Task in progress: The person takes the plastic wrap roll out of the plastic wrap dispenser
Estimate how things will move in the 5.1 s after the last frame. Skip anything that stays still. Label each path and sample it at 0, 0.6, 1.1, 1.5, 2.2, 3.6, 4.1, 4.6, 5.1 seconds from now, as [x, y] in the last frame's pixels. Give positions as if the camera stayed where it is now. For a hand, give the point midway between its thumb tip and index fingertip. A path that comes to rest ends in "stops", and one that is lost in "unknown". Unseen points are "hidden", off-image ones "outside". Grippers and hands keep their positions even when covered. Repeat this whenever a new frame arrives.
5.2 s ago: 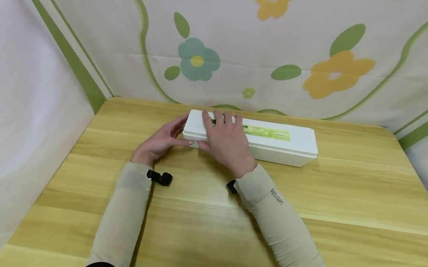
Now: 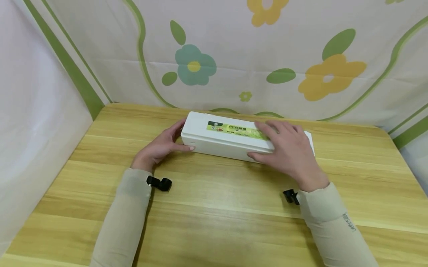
right hand: [254, 140] [272, 144] [274, 144] [272, 145] [272, 146] [272, 145] [276, 147] [276, 148] [267, 144]

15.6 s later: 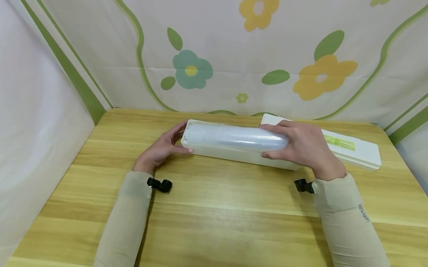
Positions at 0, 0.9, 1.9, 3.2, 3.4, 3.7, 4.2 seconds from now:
plastic wrap roll: [245, 138] [250, 133] [261, 147] [284, 173] [286, 175] [287, 175] [289, 174]
right hand: [263, 144] [275, 139] [293, 156] [311, 184] [313, 186] [313, 187] [318, 186]

